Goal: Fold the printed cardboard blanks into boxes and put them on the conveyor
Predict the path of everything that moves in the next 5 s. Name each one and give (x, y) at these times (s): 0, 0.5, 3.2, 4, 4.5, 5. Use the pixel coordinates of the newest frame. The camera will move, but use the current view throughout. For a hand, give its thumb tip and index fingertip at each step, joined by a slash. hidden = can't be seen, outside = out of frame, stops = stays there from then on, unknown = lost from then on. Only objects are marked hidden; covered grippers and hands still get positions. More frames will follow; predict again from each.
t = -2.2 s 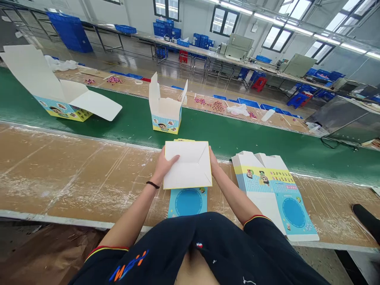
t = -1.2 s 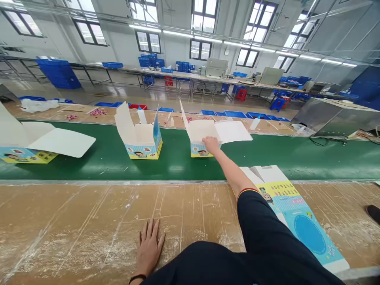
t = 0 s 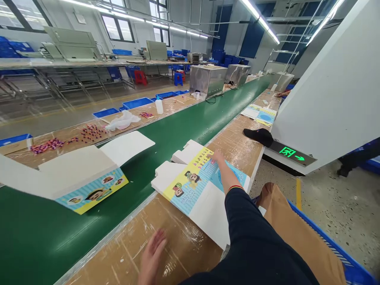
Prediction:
left hand: (161, 238)/(159, 230) (180, 209)/(181, 203) unknown

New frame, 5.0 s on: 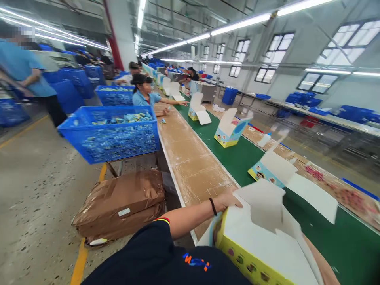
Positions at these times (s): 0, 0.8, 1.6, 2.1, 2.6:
printed cardboard box: (261, 241) (243, 251) (246, 256) (245, 257) (243, 234)
left hand: (247, 208)/(243, 193) (234, 222)/(241, 205) (237, 222)/(245, 205) (241, 234)/(247, 210) (241, 196)/(241, 187)
right hand: (285, 219)/(268, 214) (250, 239)/(251, 209) (262, 254)/(262, 216) (267, 225)/(271, 223) (279, 249)/(258, 245)

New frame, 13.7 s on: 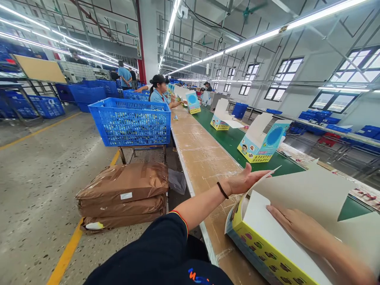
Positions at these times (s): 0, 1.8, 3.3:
printed cardboard box: (300, 230) (297, 254) (250, 223)
left hand: (264, 164)/(277, 177) (266, 191)/(272, 189) (249, 180)/(250, 172)

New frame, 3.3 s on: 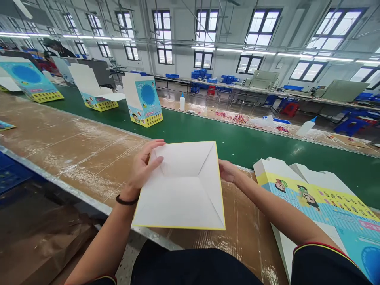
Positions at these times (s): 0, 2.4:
printed cardboard box: (181, 186) (216, 128)
printed cardboard box: (321, 214) (317, 242)
left hand: (162, 155)/(162, 145) (264, 200)/(262, 196)
right hand: (208, 156)/(210, 162) (342, 186)/(349, 194)

